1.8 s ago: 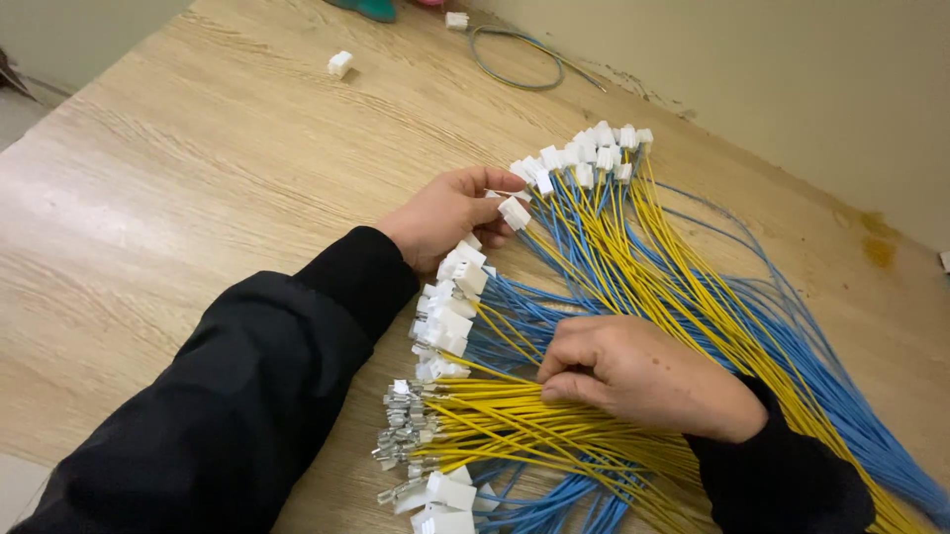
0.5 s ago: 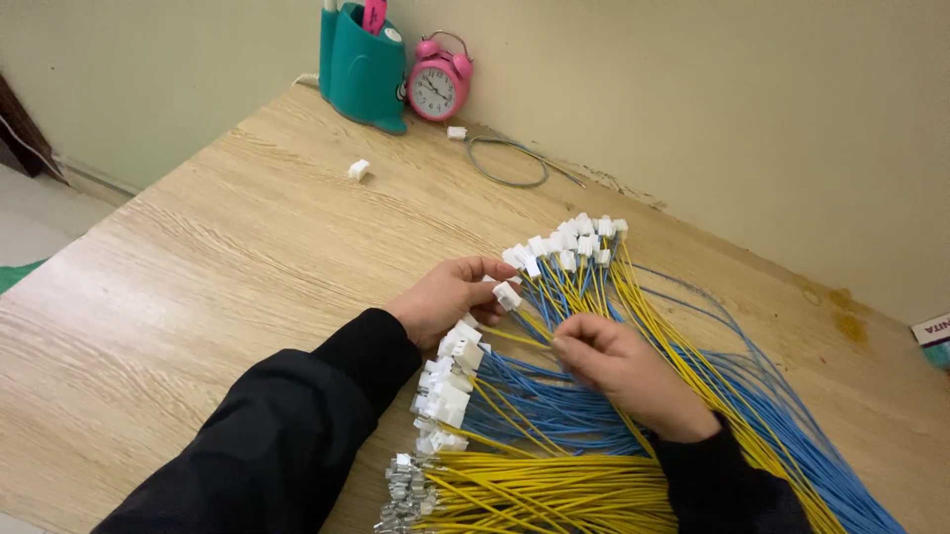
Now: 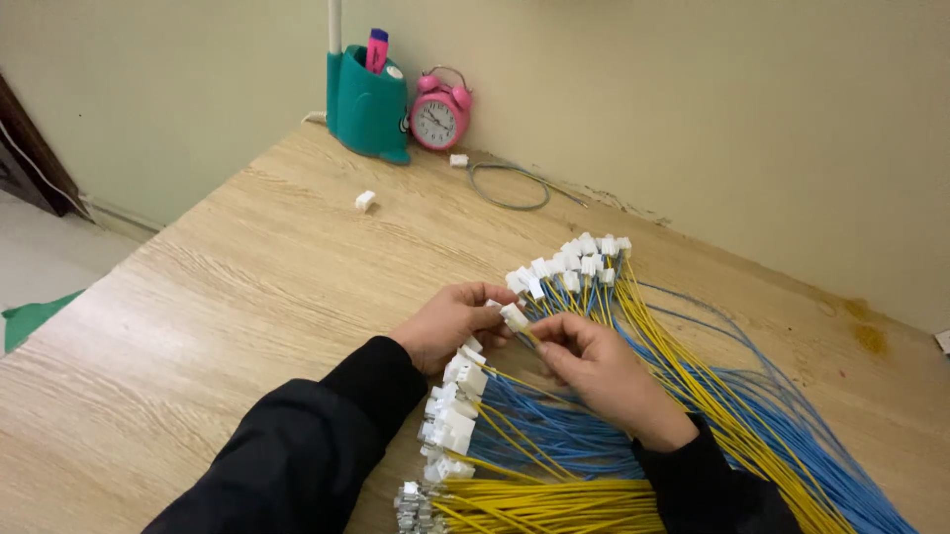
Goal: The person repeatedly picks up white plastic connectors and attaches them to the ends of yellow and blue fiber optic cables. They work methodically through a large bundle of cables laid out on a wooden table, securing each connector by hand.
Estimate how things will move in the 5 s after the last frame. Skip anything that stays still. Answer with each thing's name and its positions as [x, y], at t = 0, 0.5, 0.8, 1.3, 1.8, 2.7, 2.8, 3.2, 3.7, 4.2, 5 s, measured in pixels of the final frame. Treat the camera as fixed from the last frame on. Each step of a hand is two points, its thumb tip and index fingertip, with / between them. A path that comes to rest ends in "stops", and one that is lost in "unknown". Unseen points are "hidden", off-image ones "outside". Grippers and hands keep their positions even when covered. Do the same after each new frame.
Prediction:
white connector with blue and yellow wires: [514, 316] [516, 316] [531, 301] [541, 294] [554, 285] stops
white connector with blue wire: hidden hidden hidden [515, 306] [517, 308] [526, 317] [526, 319] [508, 339] stops
yellow wire with metal terminal: [534, 340] [533, 335] [541, 323] [556, 300] [559, 302] [562, 299] [563, 297] [567, 300] [546, 316] [541, 321] [539, 321]
left hand: [510, 315]/[515, 302] [511, 314]/[516, 302] [513, 312]/[518, 301] [507, 301]/[520, 293] [506, 303]/[519, 295] [517, 287]/[523, 283] [525, 300]/[523, 287] [524, 307]/[531, 280] [507, 301]/[520, 286] [507, 298]/[519, 284] [518, 308]/[525, 293]
right hand: [539, 354]/[528, 339] [524, 345]/[530, 324] [542, 329]/[546, 328] [566, 295]/[555, 293] [569, 309]/[561, 306] [573, 307]/[564, 307] [572, 304]/[567, 298] [574, 307]/[568, 309] [558, 322]/[550, 333] [554, 326]/[548, 334] [551, 327]/[547, 334]

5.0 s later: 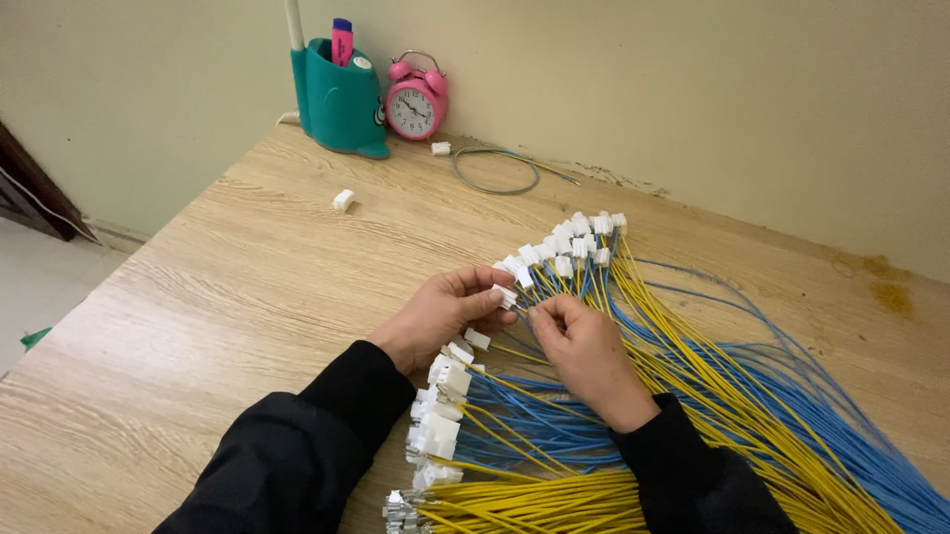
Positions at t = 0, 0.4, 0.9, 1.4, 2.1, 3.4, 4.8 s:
white connector with blue wire: [477, 340] [477, 340] [477, 340] [477, 340] hidden [491, 342] [496, 329]
white connector with blue wire: [503, 297] [506, 301] [509, 306] [503, 295] [499, 302] [518, 279] [518, 279]
white connector with blue wire: hidden hidden hidden hidden hidden [473, 320] [498, 297]
left hand: [503, 300]/[511, 283] [505, 304]/[513, 288] [509, 308]/[516, 294] [500, 295]/[506, 279] [467, 266]/[474, 248] [487, 285]/[500, 280] [500, 312]/[514, 280]
right hand: [537, 317]/[535, 324] [534, 317]/[530, 325] [532, 314]/[527, 322] [547, 307]/[540, 299] [535, 336]/[540, 326] [524, 360]/[529, 358] [530, 340]/[526, 338]

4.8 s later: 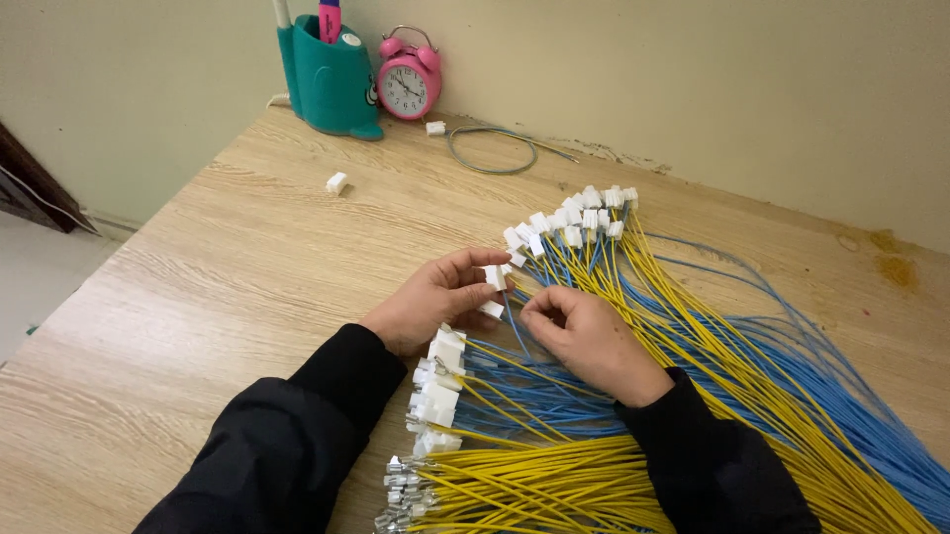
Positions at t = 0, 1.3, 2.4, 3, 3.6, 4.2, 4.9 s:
left hand: [497, 292]/[511, 260] [496, 264]/[506, 264] [497, 291]/[512, 277] [497, 293]/[508, 278] [498, 293]/[508, 276] [500, 295]/[512, 280] [498, 288]/[510, 279]
right hand: [527, 320]/[524, 318] [534, 313]/[535, 312] [544, 296]/[533, 292] [548, 303]/[544, 307] [538, 302]/[542, 309] [527, 301]/[528, 303] [530, 301]/[529, 306]

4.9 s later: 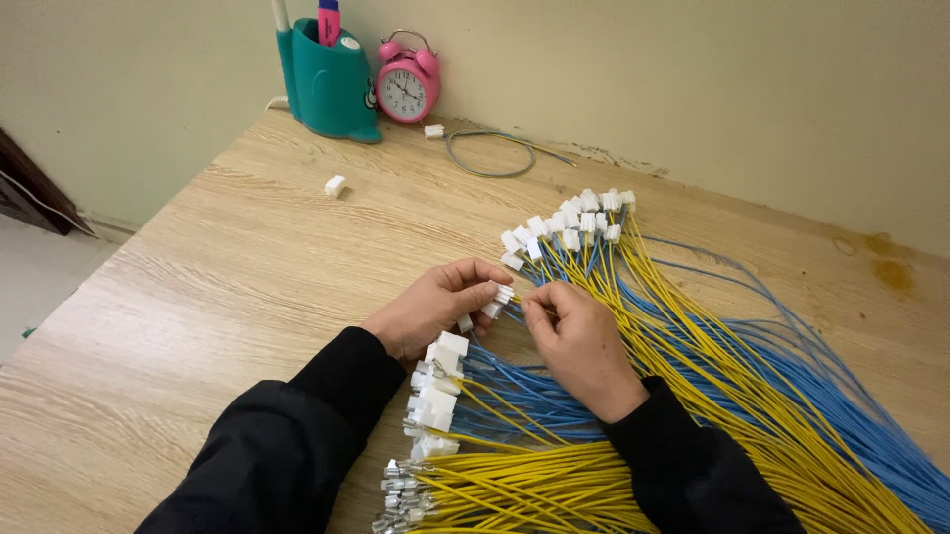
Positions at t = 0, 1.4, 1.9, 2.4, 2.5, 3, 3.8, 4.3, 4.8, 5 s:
white connector with blue wire: [503, 294] [513, 275] stops
yellow wire with metal terminal: hidden hidden hidden hidden hidden hidden [526, 458] [500, 324] [571, 381] [579, 371]
yellow wire with metal terminal: hidden hidden hidden hidden hidden hidden hidden [497, 334] [510, 355] [510, 355]
right hand: [528, 303]/[527, 309] [543, 293]/[539, 285] [497, 359]/[490, 352] [482, 395]/[487, 393] [483, 393]/[485, 392] [518, 469]/[519, 451] [547, 466]/[556, 464] [523, 342]/[511, 348] [518, 320]/[507, 317] [545, 294]/[534, 284]

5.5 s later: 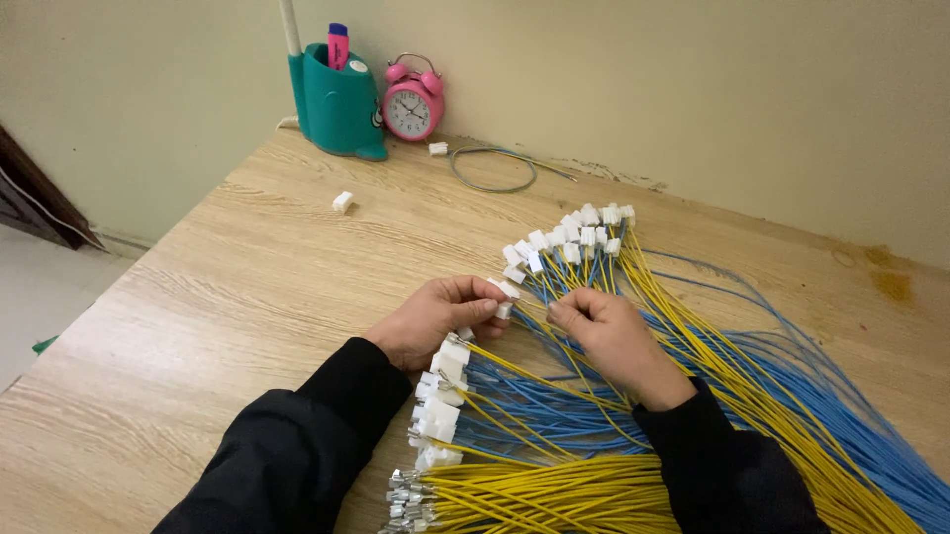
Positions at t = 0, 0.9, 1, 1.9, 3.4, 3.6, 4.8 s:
yellow wire with metal terminal: [580, 378] [584, 381] [584, 382] [590, 390] [520, 314] [517, 314] [526, 316]
left hand: [497, 308]/[504, 300] [495, 301]/[506, 299] [494, 299]/[505, 298] [494, 296]/[504, 297] [497, 297]/[503, 297] [497, 298]/[503, 299] [487, 276]/[506, 266]
right hand: [552, 305]/[552, 323] [545, 321]/[543, 320] [542, 319]/[543, 319] [543, 313]/[546, 321] [526, 315]/[525, 323] [522, 315]/[524, 324] [485, 354]/[482, 355]

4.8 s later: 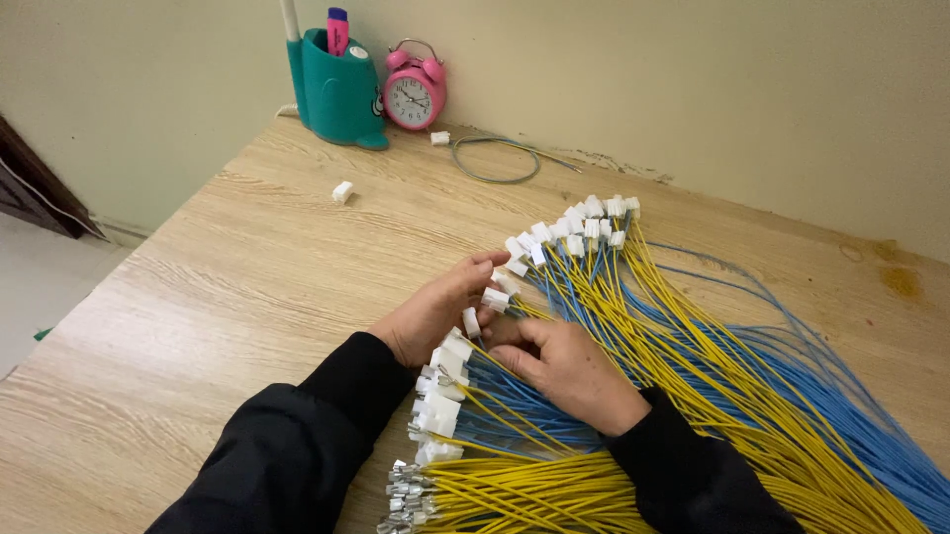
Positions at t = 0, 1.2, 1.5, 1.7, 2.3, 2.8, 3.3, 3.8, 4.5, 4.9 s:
white connector with blue wire: [471, 322] [488, 306] [492, 302] [490, 298] stops
yellow wire with metal terminal: [509, 363] [509, 363] [509, 363] [509, 363] [509, 363] [509, 363] [527, 376] [533, 320] [528, 309] [548, 297]
left hand: [492, 268]/[511, 258] [479, 266]/[500, 263] [487, 297]/[501, 292] [485, 290]/[495, 290] [493, 284]/[499, 287] [491, 284]/[498, 288] [491, 288]/[497, 288] [491, 283]/[497, 286] [492, 279]/[502, 281] [491, 280]/[504, 276]
right hand: [489, 347]/[486, 347] [504, 354]/[506, 359] [505, 341]/[506, 349] [514, 337]/[508, 333] [496, 367]/[499, 365] [518, 367]/[515, 370] [547, 391]/[530, 381] [567, 333]/[537, 319] [550, 308]/[540, 316] [560, 299]/[556, 308]

